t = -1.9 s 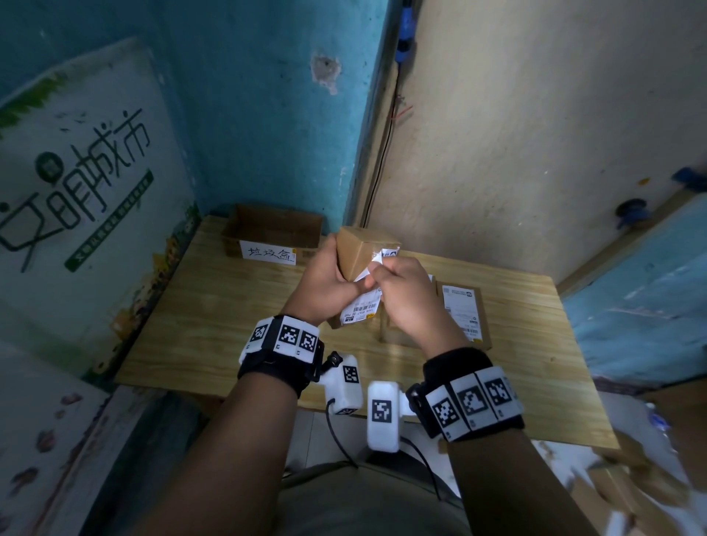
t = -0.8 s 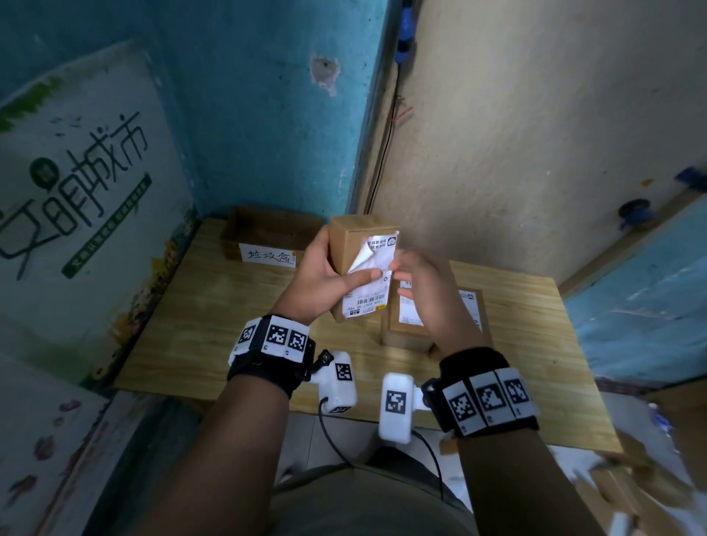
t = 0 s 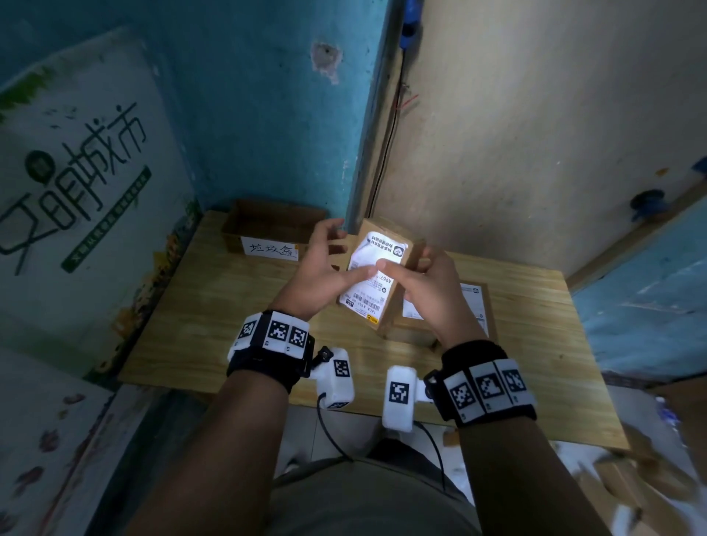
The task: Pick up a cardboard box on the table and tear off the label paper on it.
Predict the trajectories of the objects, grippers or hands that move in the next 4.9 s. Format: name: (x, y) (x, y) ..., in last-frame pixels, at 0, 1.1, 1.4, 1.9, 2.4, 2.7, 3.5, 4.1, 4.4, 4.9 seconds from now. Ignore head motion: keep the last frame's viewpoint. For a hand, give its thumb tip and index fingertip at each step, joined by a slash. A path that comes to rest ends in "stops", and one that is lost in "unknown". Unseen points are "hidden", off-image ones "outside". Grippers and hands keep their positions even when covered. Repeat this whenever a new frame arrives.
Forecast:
small brown cardboard box: (382, 276) (374, 260) (366, 264) (366, 272) (376, 278) (399, 272) (500, 289) (531, 303) (537, 312) (532, 310)
white shipping label: (372, 277) (374, 245) (357, 264) (356, 274) (366, 279) (395, 273) (507, 291) (540, 305) (544, 314) (538, 312)
left hand: (373, 271)/(343, 221) (373, 243)/(379, 221) (353, 231)/(359, 225) (351, 232)/(358, 232) (365, 234)/(370, 235) (389, 226)/(397, 228) (490, 250)/(491, 256) (529, 267)/(532, 271) (532, 277)/(540, 279) (528, 274)/(531, 278)
right hand: (376, 261)/(385, 256) (365, 252)/(387, 242) (357, 255)/(379, 245) (361, 261)/(377, 249) (379, 261)/(389, 248) (408, 253)/(417, 241) (507, 250)/(488, 262) (541, 264)/(515, 279) (547, 274)/(527, 289) (544, 274)/(517, 286)

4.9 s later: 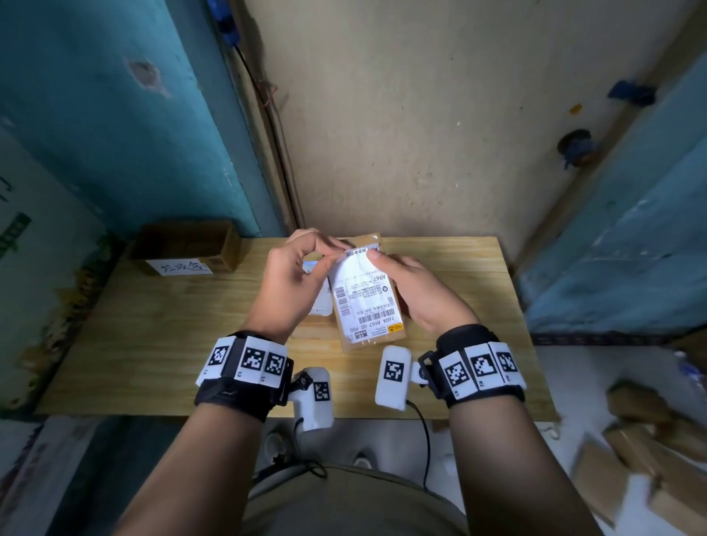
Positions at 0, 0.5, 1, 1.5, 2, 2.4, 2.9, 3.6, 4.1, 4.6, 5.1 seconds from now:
small brown cardboard box: (367, 292) (362, 294) (363, 288) (361, 287) (361, 283) (359, 278) (353, 261) (348, 288) (342, 292) (334, 289) (298, 280)
white shipping label: (366, 294) (362, 295) (363, 291) (359, 288) (361, 284) (352, 280) (339, 281) (340, 309) (332, 311) (322, 310) (281, 298)
left hand: (340, 257)/(342, 260) (337, 257)/(340, 260) (338, 250)/(340, 252) (335, 248)/(334, 251) (332, 241)/(332, 244) (335, 252)/(325, 234) (350, 237)/(346, 275) (355, 267)/(343, 304) (342, 270)/(345, 305) (341, 262)/(342, 298) (302, 265)/(291, 295)
right hand: (368, 253)/(355, 268) (365, 255)/(354, 269) (365, 251)/(357, 264) (361, 250)/(356, 262) (358, 242)/(353, 257) (362, 259)/(371, 253) (342, 270)/(366, 242) (356, 246)/(351, 257) (353, 251)/(347, 262) (341, 250)/(341, 258) (300, 246)/(310, 248)

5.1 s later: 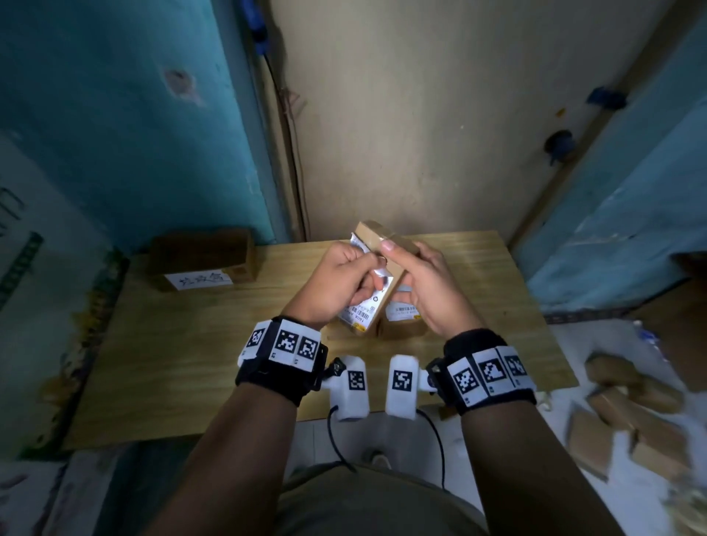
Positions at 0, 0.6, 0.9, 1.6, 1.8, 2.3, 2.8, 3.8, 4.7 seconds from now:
small brown cardboard box: (374, 276) (325, 318) (306, 322) (302, 336) (301, 337) (300, 334) (298, 335) (298, 343) (299, 343)
white shipping label: (368, 294) (313, 334) (294, 335) (290, 344) (289, 344) (285, 339) (284, 341) (285, 347) (286, 347)
left hand: (382, 261)/(382, 289) (326, 301)/(321, 330) (310, 311)/(298, 343) (294, 335)/(300, 352) (293, 336)/(298, 354) (289, 331)/(290, 337) (287, 329)/(286, 335) (288, 340)/(288, 344) (284, 340)/(283, 343)
right hand: (382, 244)/(378, 246) (328, 285)/(325, 283) (310, 299)/(313, 295) (297, 337)/(303, 327) (296, 340)/(299, 331) (295, 331)/(301, 328) (291, 335)/(299, 330) (293, 339)/(296, 341) (293, 339)/(298, 336)

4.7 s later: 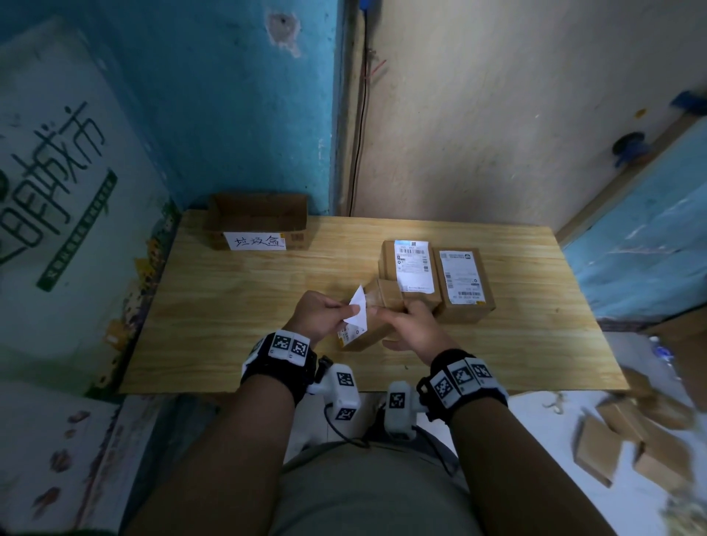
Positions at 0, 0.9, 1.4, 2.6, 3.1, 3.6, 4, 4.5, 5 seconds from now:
small brown cardboard box: (374, 313) (376, 313) (375, 312) (372, 304) (377, 293) (407, 262) (446, 243) (458, 249) (461, 255)
white shipping label: (355, 316) (354, 316) (354, 315) (348, 306) (353, 296) (382, 265) (424, 239) (435, 248) (441, 256)
left hand: (355, 309)/(351, 312) (356, 310)/(352, 310) (355, 310)/(351, 311) (349, 297)/(345, 302) (353, 285)/(343, 297) (381, 252)/(369, 265) (425, 230)/(426, 249) (431, 241)/(436, 232) (435, 252)/(445, 257)
right hand: (371, 308)/(372, 306) (371, 308)/(371, 307) (371, 308)/(372, 305) (373, 297)/(376, 297) (383, 284)/(385, 288) (415, 242)/(411, 251) (452, 226)/(447, 232) (460, 241)/(457, 240) (460, 250)/(457, 248)

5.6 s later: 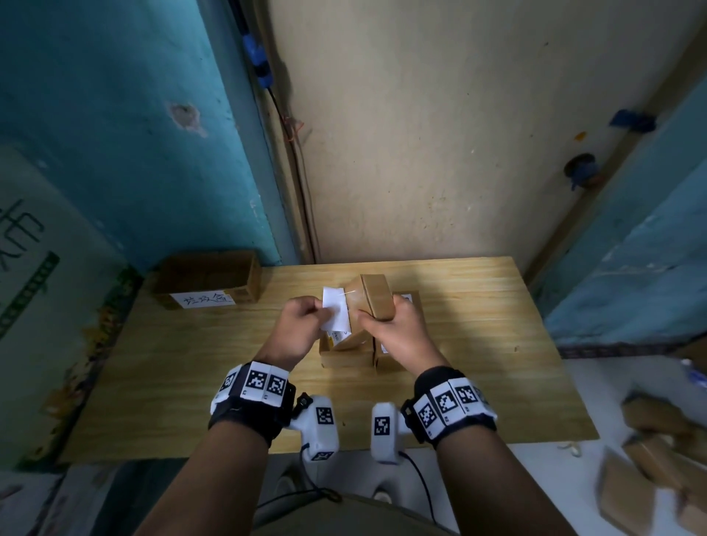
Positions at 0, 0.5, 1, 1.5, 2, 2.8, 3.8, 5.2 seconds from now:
small brown cardboard box: (363, 309) (371, 313) (377, 329) (374, 349) (357, 352) (339, 331) stops
white shipping label: (336, 313) (340, 315) (344, 335) (342, 358) (320, 358) (302, 337) (311, 340) (304, 343)
left hand: (333, 309)/(331, 320) (346, 319)/(339, 332) (347, 332)/(343, 348) (346, 356)/(342, 372) (326, 356)/(315, 372) (307, 332)/(294, 346) (311, 333)/(299, 348) (303, 339)/(297, 353)
right hand: (354, 313)/(361, 305) (356, 329)/(367, 313) (366, 342)/(374, 327) (362, 366)/(372, 345) (343, 367)/(357, 350) (330, 341)/(339, 331) (337, 343)/(348, 336) (328, 344)/(344, 337)

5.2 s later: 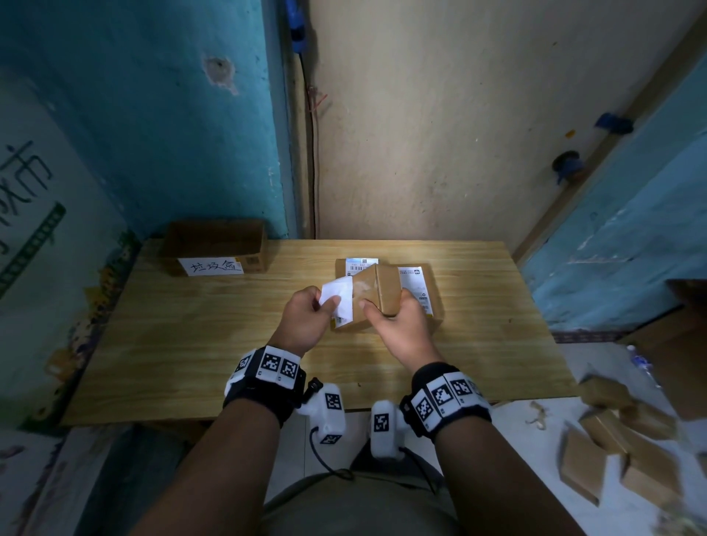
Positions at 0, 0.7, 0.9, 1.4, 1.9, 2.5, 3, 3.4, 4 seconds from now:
small brown cardboard box: (372, 294) (369, 292) (370, 292) (370, 293) (369, 291) (373, 294) (370, 294) (368, 294) (347, 296)
white shipping label: (338, 300) (335, 297) (335, 298) (336, 297) (334, 298) (335, 299) (334, 299) (334, 290) (317, 307)
left hand: (336, 296)/(332, 308) (331, 296)/(326, 308) (332, 295)/(328, 307) (332, 294)/(328, 306) (329, 297)/(322, 309) (332, 299)/(320, 312) (335, 298)/(318, 311) (336, 299)/(322, 304) (334, 295)/(322, 292)
right hand: (362, 301)/(374, 296) (360, 301)/(373, 295) (361, 301)/(372, 295) (363, 298)/(373, 292) (363, 299)/(372, 292) (367, 301)/(378, 293) (361, 301)/(370, 296) (361, 279)/(376, 288) (343, 298)/(356, 291)

